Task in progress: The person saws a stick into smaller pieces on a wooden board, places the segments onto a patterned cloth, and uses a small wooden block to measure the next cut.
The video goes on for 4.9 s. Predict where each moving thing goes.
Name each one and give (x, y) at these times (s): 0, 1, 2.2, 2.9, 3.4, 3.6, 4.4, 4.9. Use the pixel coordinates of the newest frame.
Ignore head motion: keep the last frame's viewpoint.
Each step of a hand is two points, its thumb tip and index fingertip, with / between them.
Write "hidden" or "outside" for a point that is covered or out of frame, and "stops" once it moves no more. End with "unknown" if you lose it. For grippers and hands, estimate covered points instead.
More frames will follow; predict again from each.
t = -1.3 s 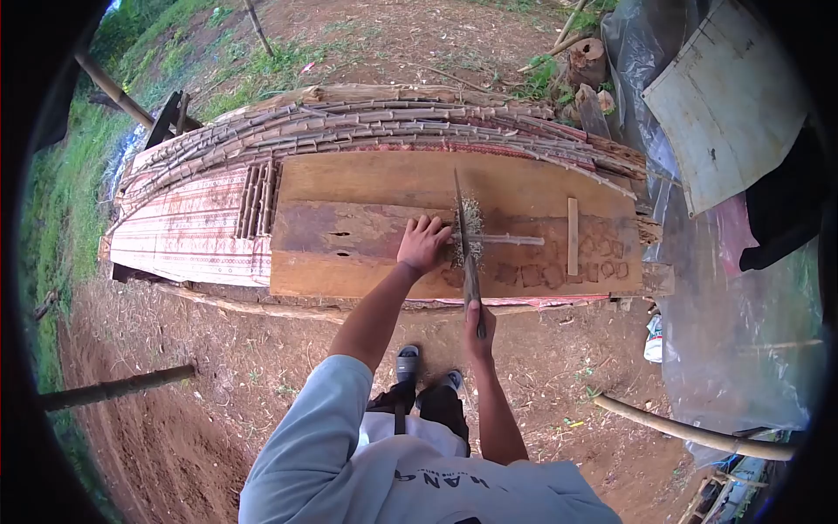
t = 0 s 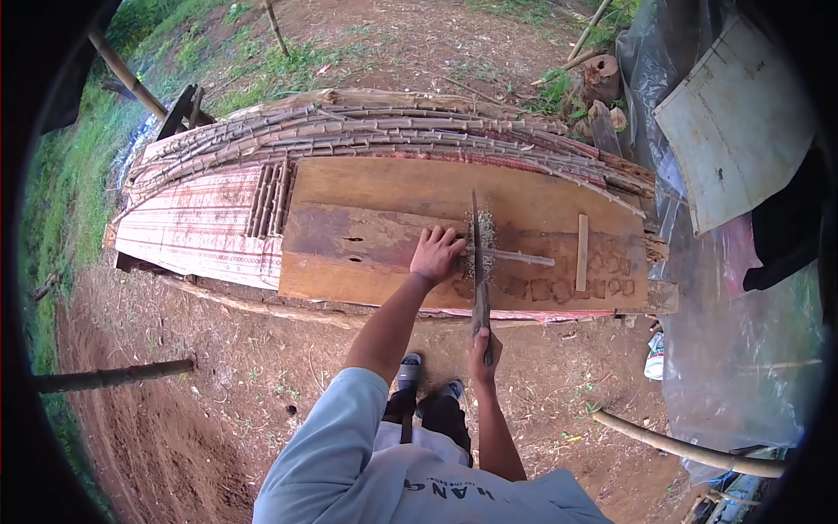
hand saw: (479, 279) (481, 247) (478, 265) (477, 281) (480, 264) (480, 262) (479, 260) (478, 287)
right hand: (481, 320)/(473, 336) (484, 285)/(475, 303) (480, 310)/(473, 326) (472, 331)/(469, 347) (476, 309)/(470, 325) (484, 308)/(479, 325) (480, 305)/(475, 324) (476, 336)/(471, 350)

